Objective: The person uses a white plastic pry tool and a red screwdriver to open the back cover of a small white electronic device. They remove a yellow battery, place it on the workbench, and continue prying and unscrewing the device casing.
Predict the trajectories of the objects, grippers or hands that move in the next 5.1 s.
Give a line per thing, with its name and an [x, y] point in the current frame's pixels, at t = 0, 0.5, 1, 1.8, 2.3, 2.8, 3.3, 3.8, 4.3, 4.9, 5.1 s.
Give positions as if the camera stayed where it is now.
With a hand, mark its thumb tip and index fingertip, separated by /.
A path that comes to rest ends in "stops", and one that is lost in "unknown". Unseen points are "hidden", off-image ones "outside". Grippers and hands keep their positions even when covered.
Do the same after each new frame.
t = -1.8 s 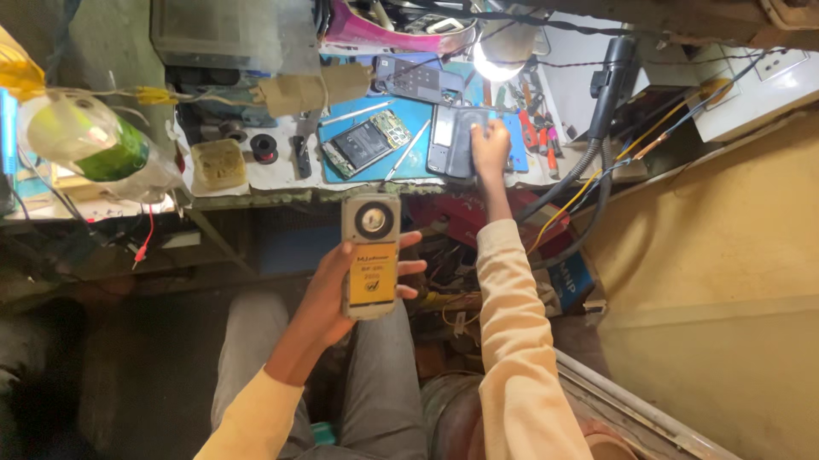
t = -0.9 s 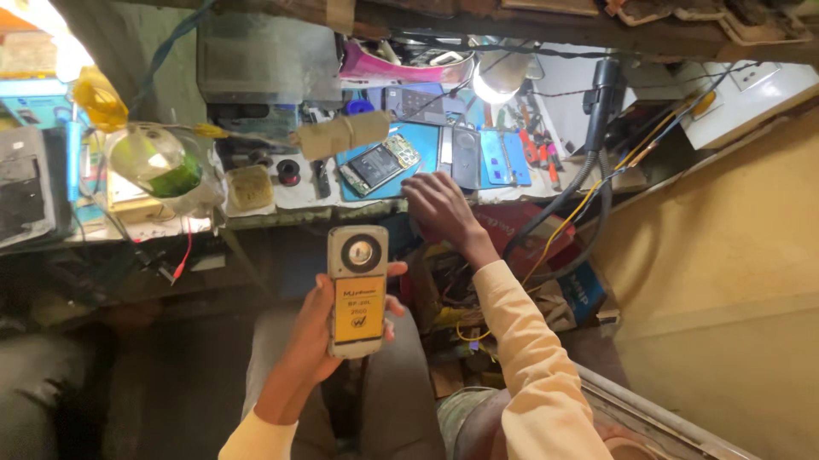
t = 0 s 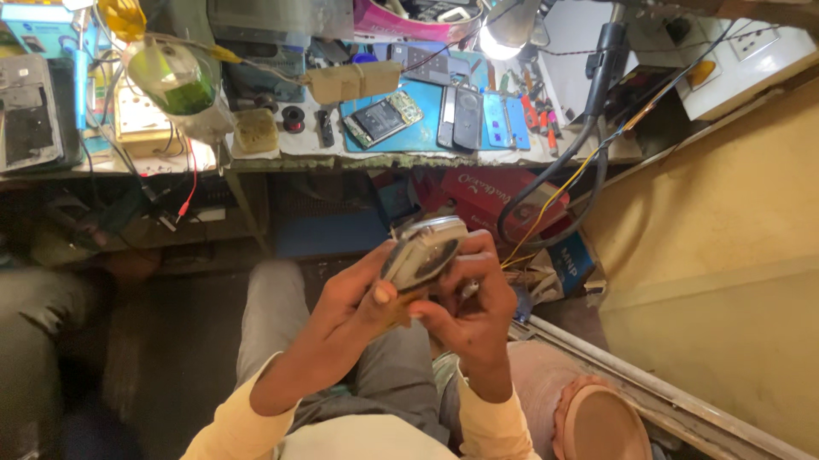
small white phone with round speaker: [416, 266] [407, 249] [408, 256] [394, 256] [314, 234] [334, 223] [348, 225] [308, 219] [316, 224] [318, 227] [303, 232]
yellow battery: [399, 307] hidden hidden hidden [322, 250] [342, 243] [352, 258] [320, 247] [327, 253] [331, 257] [315, 255]
short white-handled blade tool: [468, 291] [449, 299] [446, 312] [431, 304] [393, 380] [406, 331] [403, 323] [378, 324] [371, 335] [375, 336] [369, 339]
left hand: [383, 289]/[423, 248] [372, 282]/[399, 212] [383, 291]/[400, 222] [387, 298]/[388, 225] [255, 217]/[329, 201] [279, 198]/[353, 189] [311, 222]/[366, 199] [247, 217]/[335, 196] [269, 225]/[340, 202] [271, 231]/[342, 208] [235, 224]/[325, 199]
right hand: [414, 311]/[447, 282] [388, 300]/[424, 246] [391, 298]/[428, 252] [384, 292]/[415, 252] [389, 405]/[359, 420] [427, 355]/[426, 326] [441, 348]/[429, 318] [405, 354]/[401, 324] [403, 364]/[397, 334] [403, 364]/[401, 337] [388, 363]/[389, 342]

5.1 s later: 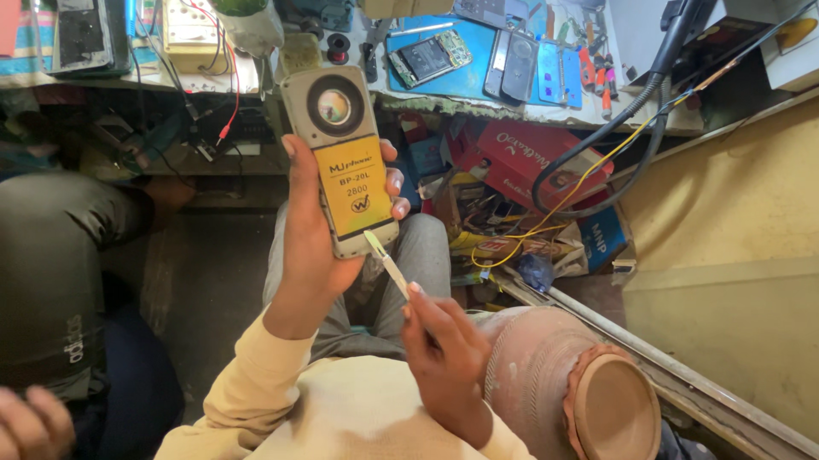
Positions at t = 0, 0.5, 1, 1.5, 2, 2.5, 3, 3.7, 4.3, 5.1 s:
small white phone with round speaker: [342, 161] [356, 189] [392, 220] [406, 222] [383, 216] [381, 214] [331, 258] [303, 289] [294, 288] [429, 302]
yellow battery: [352, 187] [360, 226] [377, 241] [396, 257] [374, 253] [404, 251] [337, 292] [306, 304] [297, 302] [433, 321]
short white-handled blade tool: [397, 276] [462, 291] [466, 276] [469, 262] [502, 277] [452, 224] [435, 220] [513, 43] [478, 55] [475, 60]
left hand: [277, 144]/[367, 130] [295, 204]/[386, 171] [353, 287]/[417, 184] [368, 260]/[421, 224] [337, 224]/[402, 202] [375, 273]/[399, 183] [304, 280]/[355, 248] [301, 283]/[323, 255] [279, 288]/[317, 264] unknown
right hand: [410, 305]/[414, 283] [462, 312]/[486, 296] [529, 313]/[525, 290] [541, 305]/[517, 271] [577, 316]/[572, 276] [388, 303]/[441, 231] [435, 243]/[444, 231] [514, 33]/[514, 33] [473, 65]/[481, 54] [435, 318]/[432, 279]

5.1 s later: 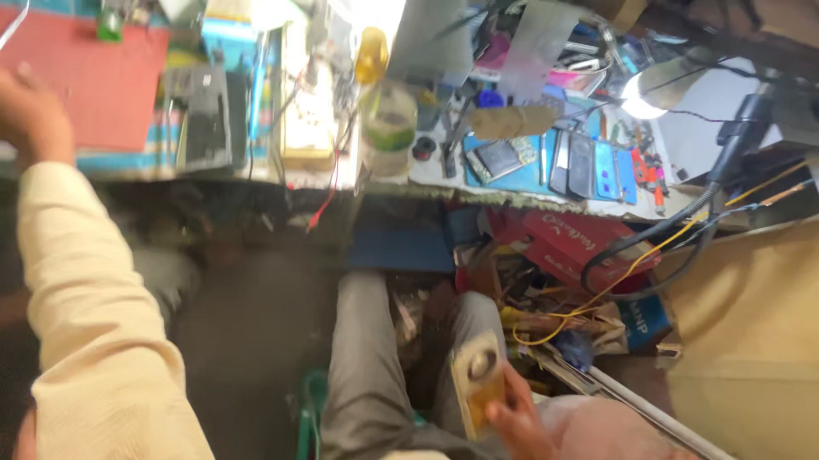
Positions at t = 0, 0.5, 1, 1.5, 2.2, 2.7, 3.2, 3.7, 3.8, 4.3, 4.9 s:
small white phone with round speaker: [479, 383] [414, 407] [433, 373] [443, 348] [448, 351] [479, 366] [484, 367] [479, 370] [485, 369] [496, 396] [437, 365]
yellow battery: [484, 405] [420, 421] [434, 386] [442, 362] [447, 368] [484, 392] [479, 399] [475, 403] [480, 404] [487, 429] [437, 395]
long double-ended metal spudger: [13, 27] [188, 148] [324, 242] [433, 318] [581, 356] [627, 425] [605, 399] [576, 452] outside [611, 305] [610, 414]
right hand: [488, 403]/[478, 357] [425, 421]/[423, 390] [432, 389]/[444, 357] [440, 366]/[467, 343] [553, 353]/[537, 348] [565, 404]/[566, 380] [565, 392]/[558, 376] [557, 453]/[557, 412] [559, 459]/[553, 417] [584, 333]/[562, 353] [617, 420]/[585, 392]

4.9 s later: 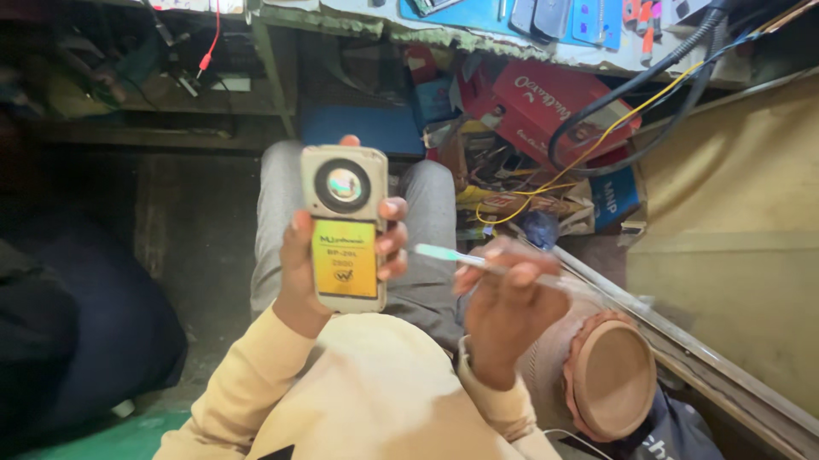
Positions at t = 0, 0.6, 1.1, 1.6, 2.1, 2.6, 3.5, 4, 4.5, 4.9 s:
small white phone with round speaker: [347, 229] [344, 224] [356, 220] [338, 227] [336, 223] [329, 209] [328, 208] [335, 208] [346, 207] [363, 220]
yellow battery: [346, 258] [344, 257] [360, 255] [338, 259] [332, 254] [331, 243] [334, 239] [354, 241] [355, 237] [367, 251]
long double-ended metal spudger: [527, 275] [472, 346] [434, 329] [490, 280] [499, 321] [456, 348] [447, 333] [475, 285] [459, 227] [495, 295]
left hand: [297, 215]/[352, 148] [275, 203]/[346, 144] [305, 225]/[354, 144] [282, 198]/[347, 148] [278, 180]/[346, 145] [268, 176]/[333, 134] [262, 181]/[330, 144] [289, 232]/[309, 146] [294, 193]/[329, 133] [332, 228]/[369, 147]
right hand: [524, 276]/[502, 253] [432, 331]/[438, 290] [406, 290]/[419, 271] [458, 275]/[441, 253] [470, 321]/[456, 291] [416, 337]/[419, 305] [419, 332]/[419, 299] [450, 264]/[433, 250] [465, 226]/[439, 234] [468, 293]/[450, 266]

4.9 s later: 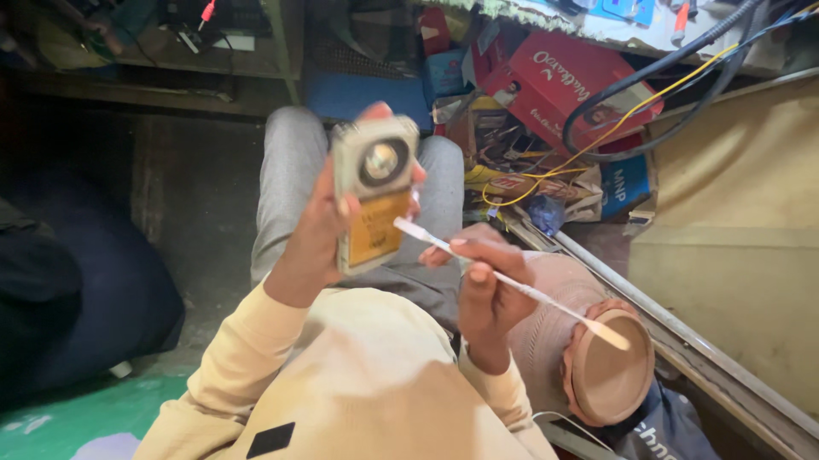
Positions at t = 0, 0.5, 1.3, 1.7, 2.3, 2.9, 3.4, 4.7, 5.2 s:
small white phone with round speaker: [374, 195] [401, 218] [394, 241] [380, 289] [358, 272] [326, 206] [395, 149] [369, 177] [376, 157]
yellow battery: [376, 229] [391, 261] [407, 314] [388, 332] [363, 293] [341, 225] [439, 192] [522, 187] [517, 200]
long double-ended metal spudger: [509, 281] [526, 345] [497, 194] [477, 245] [484, 95] outside outside stops
left hand: [342, 203]/[382, 118] [363, 269]/[425, 147] [373, 251]/[418, 175] [373, 273]/[410, 228] [333, 262]/[377, 210] [304, 195]/[319, 139] [424, 243]/[380, 53] [293, 169]/[395, 65] [285, 109]/[419, 86]
right hand: [479, 278]/[461, 248] [487, 324]/[479, 274] [493, 215]/[471, 252] [485, 243]/[454, 275] [473, 85]/[468, 107] outside [403, 236]/[492, 161] [571, 206]/[491, 148] [560, 199]/[509, 139]

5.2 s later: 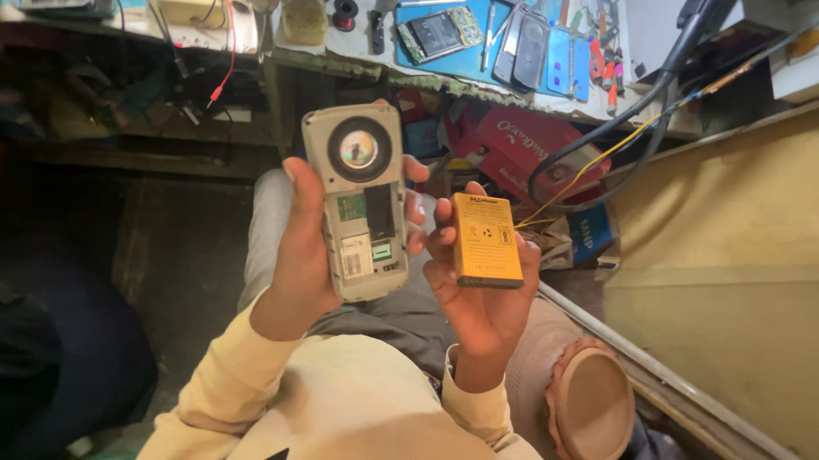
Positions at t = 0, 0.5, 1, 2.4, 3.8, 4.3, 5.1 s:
small white phone with round speaker: [360, 202] [374, 208] [399, 215] [376, 208] [369, 219] [362, 208] [350, 217]
yellow battery: [486, 240] [486, 253] [479, 312] [413, 308] [412, 287] [411, 288] [399, 263]
left hand: [284, 163]/[395, 144] [305, 217]/[402, 116] [364, 295]/[428, 148] [300, 190]/[413, 123] [373, 185]/[392, 160] [360, 161]/[379, 143] [349, 168]/[366, 161]
right hand: [523, 238]/[475, 188] [526, 244]/[475, 198] [514, 304]/[470, 281] [392, 312]/[385, 272] [415, 278]/[405, 273] [416, 280]/[404, 268] [412, 261]/[403, 246]

